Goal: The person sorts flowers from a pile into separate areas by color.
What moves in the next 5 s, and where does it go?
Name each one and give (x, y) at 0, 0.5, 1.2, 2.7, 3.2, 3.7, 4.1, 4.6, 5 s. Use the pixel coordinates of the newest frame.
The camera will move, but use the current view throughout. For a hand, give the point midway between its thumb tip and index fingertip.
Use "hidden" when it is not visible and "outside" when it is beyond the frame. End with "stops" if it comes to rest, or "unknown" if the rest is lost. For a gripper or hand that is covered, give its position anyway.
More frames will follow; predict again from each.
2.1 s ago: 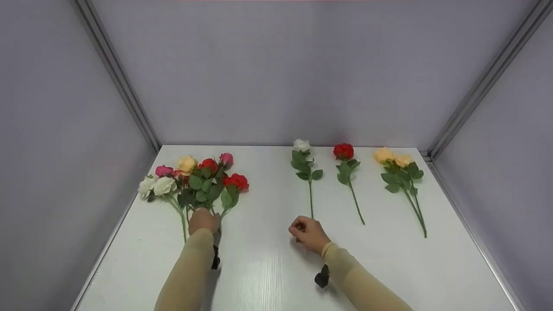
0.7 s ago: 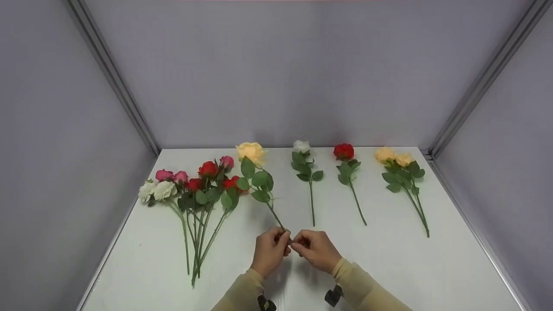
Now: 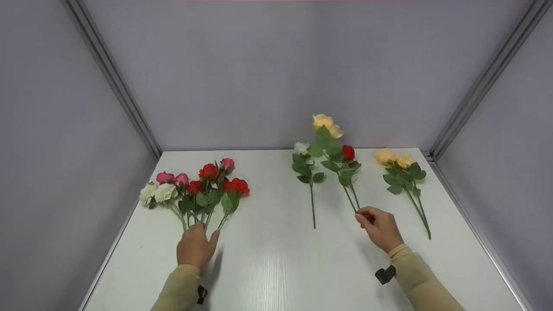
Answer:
yellow rose: (337, 160) (389, 139) (415, 163) (407, 179) stops
red rose: (226, 213) (226, 213) (226, 213) (226, 213) (226, 213) (226, 213) (227, 213) (224, 207) (239, 193)
left hand: (212, 230) (202, 242) (200, 242) (200, 242) (199, 242) (201, 242) (208, 247) (212, 241) (241, 234)
right hand: (355, 216) (403, 192) (423, 201) (423, 218) (423, 217) (386, 204) (329, 224) (315, 238) (303, 241)

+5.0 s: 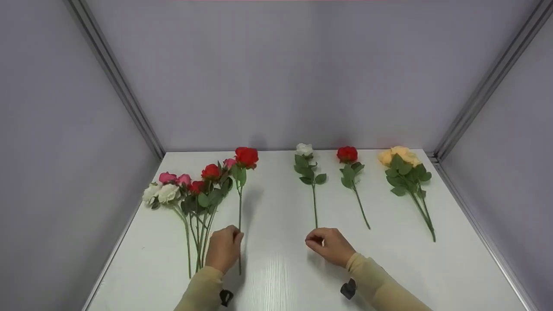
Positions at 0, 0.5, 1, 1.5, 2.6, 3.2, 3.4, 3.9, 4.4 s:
red rose: (240, 194) (266, 190) (263, 189) (311, 175) (371, 167) (364, 169) (362, 174) (360, 176) (359, 178)
left hand: (242, 235) (282, 228) (284, 230) (235, 228) (197, 243) stops
right hand: (305, 242) (289, 245) (296, 245) (332, 229) (375, 213) (370, 204) (368, 209) (362, 214) (366, 219)

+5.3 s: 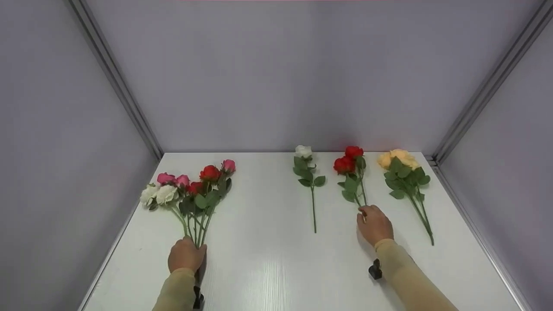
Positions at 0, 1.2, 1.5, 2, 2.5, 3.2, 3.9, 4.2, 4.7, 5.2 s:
pink rose with a long stem: (217, 199) (219, 180) (242, 187) (262, 185) (268, 190) (267, 189) (265, 189) stops
left hand: (196, 247) (220, 235) (261, 237) (267, 235) (206, 238) (188, 248) (187, 253) stops
right hand: (357, 214) (305, 239) (275, 255) (269, 251) (269, 237) stops

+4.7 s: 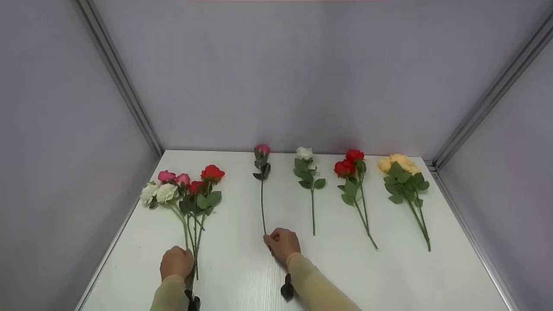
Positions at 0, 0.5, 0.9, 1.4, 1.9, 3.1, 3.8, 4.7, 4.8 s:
white double-bloom flower: (172, 206) (169, 209) (161, 219) (160, 215) (184, 207) (273, 191) (280, 188) (315, 173) (320, 174)
left hand: (184, 255) (184, 255) (184, 254) (181, 248) (201, 237) (289, 248) (301, 248) (223, 235) (213, 235)
right hand: (265, 240) (267, 239) (281, 250) (302, 264) (301, 266) (288, 262) (296, 262) (323, 236) (324, 234)

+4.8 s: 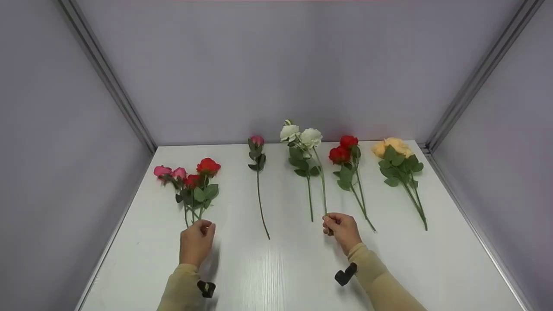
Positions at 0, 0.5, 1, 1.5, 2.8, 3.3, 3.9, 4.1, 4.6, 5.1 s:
white double-bloom flower: (314, 160) (308, 165) (309, 174) stops
light pink rose: (184, 199) (184, 199) (184, 199) (184, 199) (175, 203) (176, 204) (176, 200) (176, 199) (168, 200) (174, 199)
deep pink rose: (176, 187) (176, 187) (176, 187) (176, 187) (166, 195) (167, 194) (170, 185) (170, 184) (171, 188) (178, 184)
left hand: (211, 226) (192, 233) (189, 236) (189, 235) (183, 235) (185, 235) (183, 229) (180, 230) (166, 237) (164, 233)

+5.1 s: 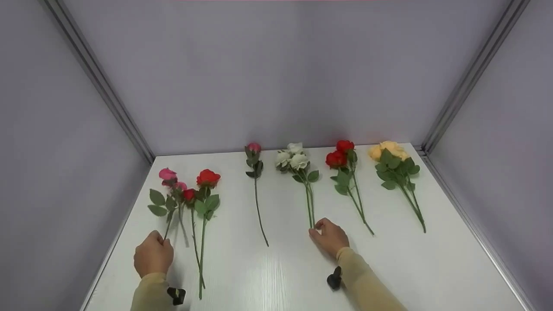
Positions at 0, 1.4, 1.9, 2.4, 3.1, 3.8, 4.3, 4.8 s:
light pink rose: (171, 211) (189, 191) (243, 189) (251, 183) (255, 181) (254, 182) (247, 189) (249, 189)
deep pink rose: (175, 195) (186, 201) stops
left hand: (162, 244) (187, 234) (253, 226) (259, 225) (255, 221) stops
right hand: (311, 229) (302, 228) (259, 247) (262, 240) (262, 219) (257, 221) stops

